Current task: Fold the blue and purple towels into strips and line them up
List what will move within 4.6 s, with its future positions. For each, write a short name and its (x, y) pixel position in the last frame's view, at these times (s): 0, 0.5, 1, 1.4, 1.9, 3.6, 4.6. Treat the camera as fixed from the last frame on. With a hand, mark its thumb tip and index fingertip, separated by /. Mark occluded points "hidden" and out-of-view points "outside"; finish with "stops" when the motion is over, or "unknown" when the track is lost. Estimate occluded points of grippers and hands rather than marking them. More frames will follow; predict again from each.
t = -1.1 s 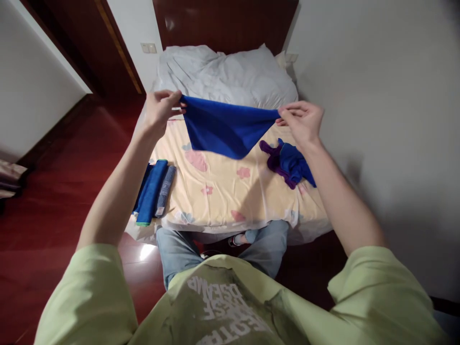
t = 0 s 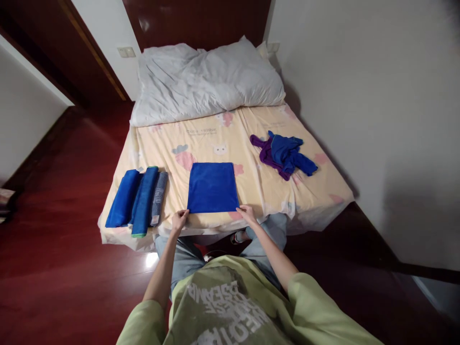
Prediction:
royal blue square towel: (213, 188) (214, 201) (214, 199) (214, 201) (214, 201) (216, 202) (214, 190)
left hand: (189, 210)/(189, 214) (190, 231)/(191, 236) (190, 188)/(194, 187) (191, 179)/(196, 178) (192, 178)/(193, 179) (191, 171)/(190, 173) (209, 167)/(207, 161)
right hand: (234, 206)/(239, 210) (242, 221)/(247, 226) (235, 181)/(231, 181) (226, 176)/(222, 172) (228, 176)/(226, 175) unknown

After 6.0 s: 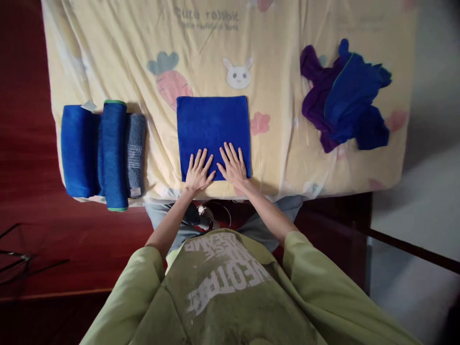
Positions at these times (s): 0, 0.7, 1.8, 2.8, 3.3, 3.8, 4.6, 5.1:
left hand: (215, 174)/(213, 157) (204, 177)/(199, 160) (181, 198)/(191, 187) (180, 192)/(183, 186) (180, 189)/(181, 186) (179, 186)/(181, 184) stops
right hand: (220, 167)/(221, 150) (231, 171)/(233, 154) (248, 190)/(236, 184) (251, 189)/(244, 182) (252, 184)/(246, 179) (250, 180)/(246, 178) stops

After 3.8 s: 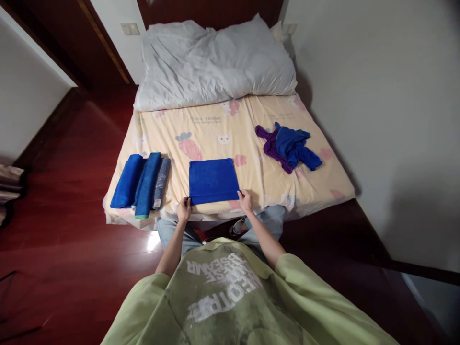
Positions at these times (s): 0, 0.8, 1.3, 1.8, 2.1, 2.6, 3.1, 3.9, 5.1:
left hand: (189, 198)/(190, 199) (189, 197)/(190, 198) (190, 197)/(190, 198) (190, 197)/(190, 198) (190, 198)/(191, 197) (194, 206)/(196, 196) (192, 204)/(197, 196) (188, 215)/(194, 207) (189, 200)/(190, 201)
right hand: (239, 189)/(237, 191) (239, 190)/(237, 191) (238, 190)/(238, 192) (238, 190)/(238, 192) (239, 191)/(239, 190) (241, 201)/(234, 193) (238, 198)/(233, 191) (244, 206)/(236, 200) (238, 192)/(237, 196)

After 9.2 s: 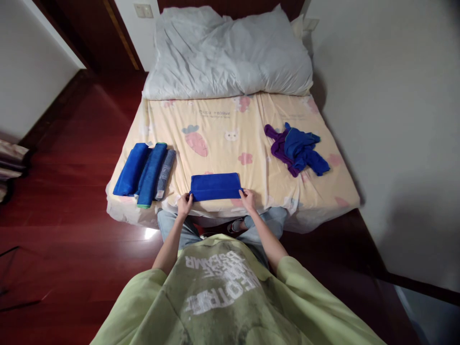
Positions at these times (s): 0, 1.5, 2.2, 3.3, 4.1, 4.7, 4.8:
left hand: (192, 194)/(192, 198) (193, 202)/(198, 194) (192, 194)/(191, 193) (191, 186)/(190, 188) unknown
right hand: (240, 190)/(240, 193) (242, 198)/(235, 192) (240, 192)/(239, 191) (239, 184)/(239, 186) (236, 189)/(234, 186) stops

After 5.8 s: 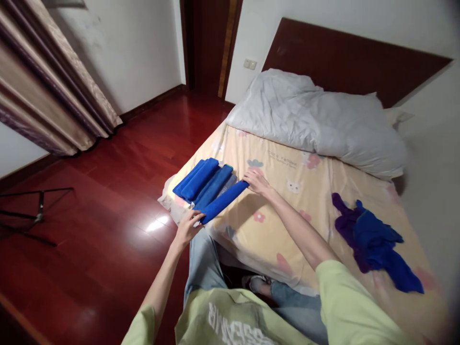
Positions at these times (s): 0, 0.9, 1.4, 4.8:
royal blue square towel: (224, 200) (207, 183) (209, 184) (218, 186)
purple towel: (346, 226) (346, 226) (346, 226) outside
left hand: (200, 222)/(206, 217) (195, 209)/(201, 202) (197, 208)/(200, 198) (239, 248)/(235, 251)
right hand: (247, 185)/(241, 185) (222, 167)/(219, 169) (221, 168)/(215, 166) outside

